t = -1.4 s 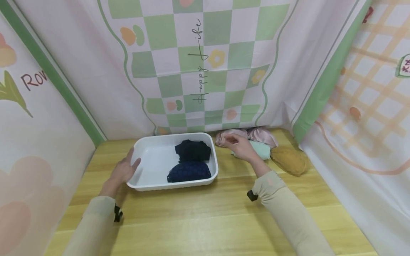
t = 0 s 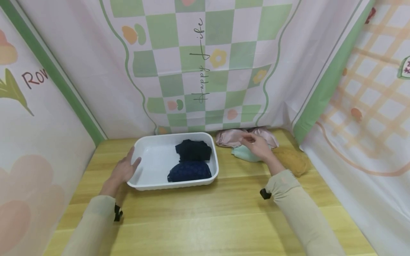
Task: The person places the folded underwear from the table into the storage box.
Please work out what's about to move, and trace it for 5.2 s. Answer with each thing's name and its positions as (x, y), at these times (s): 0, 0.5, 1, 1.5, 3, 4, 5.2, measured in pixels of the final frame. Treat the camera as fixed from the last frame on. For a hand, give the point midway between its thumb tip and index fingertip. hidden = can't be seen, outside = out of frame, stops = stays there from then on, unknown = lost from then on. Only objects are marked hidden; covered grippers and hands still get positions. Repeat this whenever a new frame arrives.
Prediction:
mint green folded underwear: (249, 153) (249, 153) (249, 153) (249, 153) (248, 151) (249, 145) (240, 140)
right hand: (249, 137) (254, 138) (259, 139) (263, 142) (262, 156) (261, 150) (253, 140)

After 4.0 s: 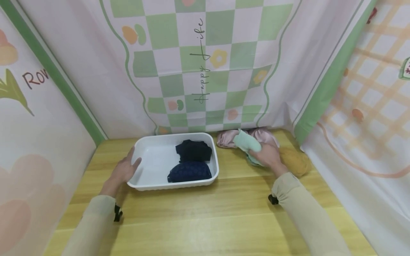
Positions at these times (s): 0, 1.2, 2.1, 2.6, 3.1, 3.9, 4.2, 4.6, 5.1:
mint green folded underwear: (249, 146) (242, 141) (231, 136) (222, 135) (208, 137) (187, 147) (182, 151) (187, 158) (186, 166)
right hand: (262, 150) (253, 140) (242, 136) (234, 135) (220, 136) (200, 147) (197, 153) (202, 158) (203, 166)

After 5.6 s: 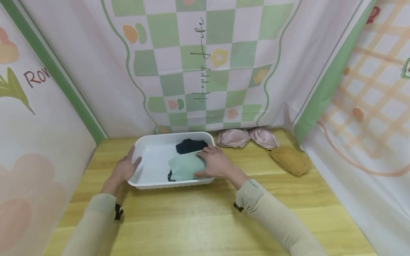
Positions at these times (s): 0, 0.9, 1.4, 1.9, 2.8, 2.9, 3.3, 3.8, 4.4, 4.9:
right hand: (204, 165) (210, 155) (220, 153) (228, 152) (242, 149) (243, 149) (249, 147) (258, 145) (267, 145) (274, 146)

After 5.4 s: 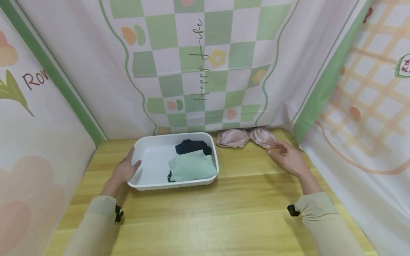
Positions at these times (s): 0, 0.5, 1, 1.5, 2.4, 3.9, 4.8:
mustard yellow folded bra: (288, 162) (288, 162) (288, 162) (288, 162) (286, 156) (285, 151) (274, 142)
right hand: (279, 146) (288, 146) (295, 146) (298, 150) (299, 159) (294, 158) (283, 150)

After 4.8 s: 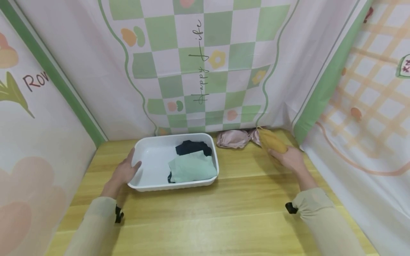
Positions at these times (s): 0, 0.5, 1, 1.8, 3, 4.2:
mustard yellow folded bra: (274, 144) (262, 140) (249, 138) (233, 135) (208, 132) (191, 138)
right hand: (283, 151) (271, 148) (258, 143) (242, 141) (220, 139) (207, 142)

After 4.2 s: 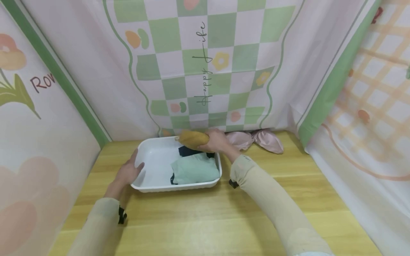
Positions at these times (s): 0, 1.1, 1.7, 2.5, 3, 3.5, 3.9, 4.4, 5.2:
mustard yellow folded bra: (194, 139) (194, 149) stops
right hand: (210, 144) (211, 142) (216, 137) (226, 134) (232, 132) (234, 132) (240, 132) (243, 132) (246, 136)

